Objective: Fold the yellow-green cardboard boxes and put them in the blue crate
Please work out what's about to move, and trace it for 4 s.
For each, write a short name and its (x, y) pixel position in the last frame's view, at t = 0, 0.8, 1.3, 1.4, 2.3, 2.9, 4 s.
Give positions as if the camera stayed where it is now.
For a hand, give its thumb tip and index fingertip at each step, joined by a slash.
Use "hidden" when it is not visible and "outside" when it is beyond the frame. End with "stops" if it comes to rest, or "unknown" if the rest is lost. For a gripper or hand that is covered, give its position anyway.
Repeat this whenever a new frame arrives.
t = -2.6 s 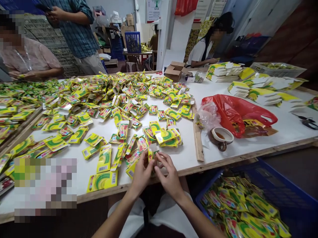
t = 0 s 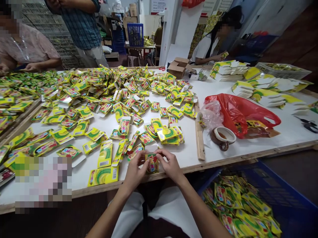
yellow-green cardboard box: (152, 163) (150, 164) (185, 166) (212, 173) hidden hidden hidden
yellow-green cardboard box: (120, 152) (120, 152) (123, 145) (122, 150) (147, 165) (147, 166) hidden
left hand: (150, 161)/(150, 154) (147, 153)/(148, 152) (134, 157)/(132, 150) (124, 156)/(120, 147) (144, 161)/(144, 155) (146, 157)/(146, 154) (128, 145)/(126, 141)
right hand: (157, 155)/(154, 155) (152, 151)/(151, 152) (187, 159)/(183, 157) (208, 162)/(205, 160) (152, 156)/(149, 154) (149, 155)/(147, 155) unknown

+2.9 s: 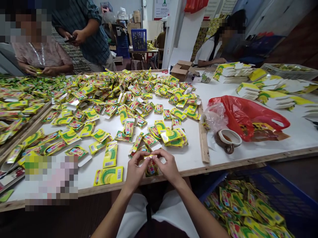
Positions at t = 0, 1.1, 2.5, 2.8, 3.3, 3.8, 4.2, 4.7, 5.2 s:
yellow-green cardboard box: (137, 142) (135, 141) (151, 167) (150, 166) (187, 168) hidden hidden hidden hidden
yellow-green cardboard box: (142, 151) (142, 151) (142, 151) (142, 151) (139, 155) (145, 163) (144, 166) (146, 166) (147, 167)
left hand: (150, 157)/(151, 155) (132, 145)/(131, 142) (149, 163)/(151, 160) (148, 157)/(150, 155) (142, 160)/(142, 151) (135, 165)/(145, 154) (142, 162)/(143, 155) (144, 161)/(145, 158) (146, 158)/(147, 155)

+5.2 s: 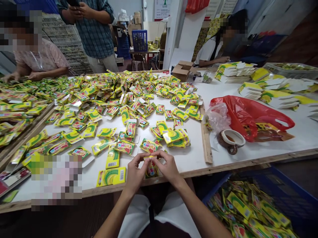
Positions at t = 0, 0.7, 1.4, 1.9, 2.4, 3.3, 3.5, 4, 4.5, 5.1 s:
yellow-green cardboard box: (152, 168) (224, 185) hidden hidden hidden hidden hidden hidden hidden hidden
yellow-green cardboard box: (150, 146) (153, 147) (156, 166) (158, 167) (158, 167) hidden hidden hidden hidden hidden
yellow-green cardboard box: (112, 177) (112, 177) (112, 177) (112, 177) (112, 177) (114, 175) (113, 175) (150, 161) (151, 168) (152, 166)
left hand: (149, 159)/(150, 156) (152, 153)/(159, 140) (153, 160)/(152, 156) (156, 161)/(158, 158) (155, 160)/(157, 157) (119, 175)/(124, 165) (121, 175)/(126, 170) (143, 165)/(141, 153) (148, 158)/(151, 154) (150, 156)/(151, 155)
right hand: (153, 156)/(151, 156) (217, 174)/(214, 174) (161, 161)/(159, 156) (160, 160)/(158, 159) (161, 157)/(158, 157) (205, 173)/(203, 171) (168, 172)/(165, 173) (155, 159)/(157, 151) (155, 159)/(152, 158) (155, 155)/(153, 155)

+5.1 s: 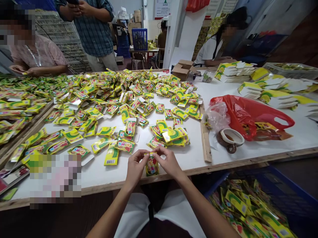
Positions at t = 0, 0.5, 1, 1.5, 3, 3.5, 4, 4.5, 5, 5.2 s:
yellow-green cardboard box: (152, 165) (180, 167) hidden hidden hidden hidden hidden hidden hidden hidden
yellow-green cardboard box: (125, 145) (125, 145) (132, 148) (163, 167) (157, 164) (158, 165) hidden hidden hidden hidden
yellow-green cardboard box: (112, 155) (112, 155) (112, 155) (112, 155) (112, 155) (112, 155) (151, 163) (147, 166) stops
left hand: (149, 155)/(150, 154) (132, 154)/(134, 145) (131, 152)/(133, 143) (158, 162)/(150, 154) (150, 155)/(150, 154) (144, 160)/(145, 155) (145, 159)/(143, 153) (146, 161)/(144, 156) (144, 160)/(145, 157) (143, 158)/(144, 156)
right hand: (154, 154)/(152, 154) (188, 161)/(185, 161) (189, 181)/(194, 168) (164, 174)/(167, 161) (155, 153)/(154, 154) (165, 158)/(162, 158) (161, 162)/(163, 155) (153, 158)/(149, 156) (148, 158)/(146, 158) (149, 155)/(147, 156)

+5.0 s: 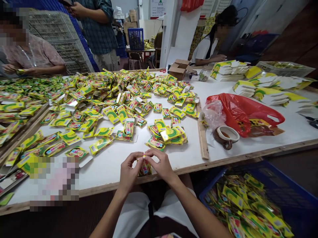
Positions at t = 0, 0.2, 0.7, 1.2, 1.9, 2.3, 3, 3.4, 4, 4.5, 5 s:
yellow-green cardboard box: (145, 166) (145, 165) (211, 174) hidden hidden hidden hidden hidden hidden hidden hidden
yellow-green cardboard box: (101, 145) (101, 145) (104, 143) (144, 160) (145, 166) (145, 168) hidden hidden hidden hidden hidden
yellow-green cardboard box: (129, 128) (129, 128) (129, 128) (129, 128) (129, 128) (129, 128) (137, 141) (143, 166) (143, 166) (193, 177) hidden
yellow-green cardboard box: hidden hidden hidden (141, 139) (141, 139) (141, 139) (141, 139) (141, 139) (141, 139) (140, 138) (144, 158)
left hand: (143, 158)/(144, 156) (142, 156)/(143, 155) (112, 149)/(104, 140) (141, 161)/(138, 152) (143, 158)/(145, 156) (144, 158)/(146, 158) (140, 140)/(133, 132) (143, 158)/(143, 155) (143, 154)/(144, 154) (145, 145)/(142, 137) (146, 161)/(135, 148)
right hand: (146, 157)/(144, 156) (148, 154)/(145, 155) (205, 159)/(203, 159) (151, 159)/(151, 153) (147, 156)/(145, 157) (147, 157)/(145, 157) (165, 157)/(164, 155) (150, 154)/(148, 156) (148, 153)/(147, 154) (193, 163)/(191, 163) (153, 157)/(154, 150)

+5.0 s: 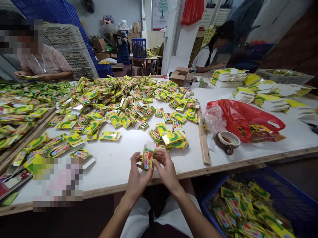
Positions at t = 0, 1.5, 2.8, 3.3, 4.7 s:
yellow-green cardboard box: (148, 158) (146, 167) hidden hidden hidden
yellow-green cardboard box: (81, 157) (81, 157) (146, 167) (148, 169) hidden
yellow-green cardboard box: (158, 148) (158, 148) (158, 148) (158, 148) (152, 166)
left hand: (148, 164)/(138, 151) (146, 160)/(148, 159) (144, 165)/(147, 159) (146, 159)/(147, 158) (148, 161)/(145, 153)
right hand: (155, 160)/(156, 153) (149, 157)/(148, 158) (152, 162)/(150, 157) (150, 157)/(148, 158) (156, 159)/(156, 155)

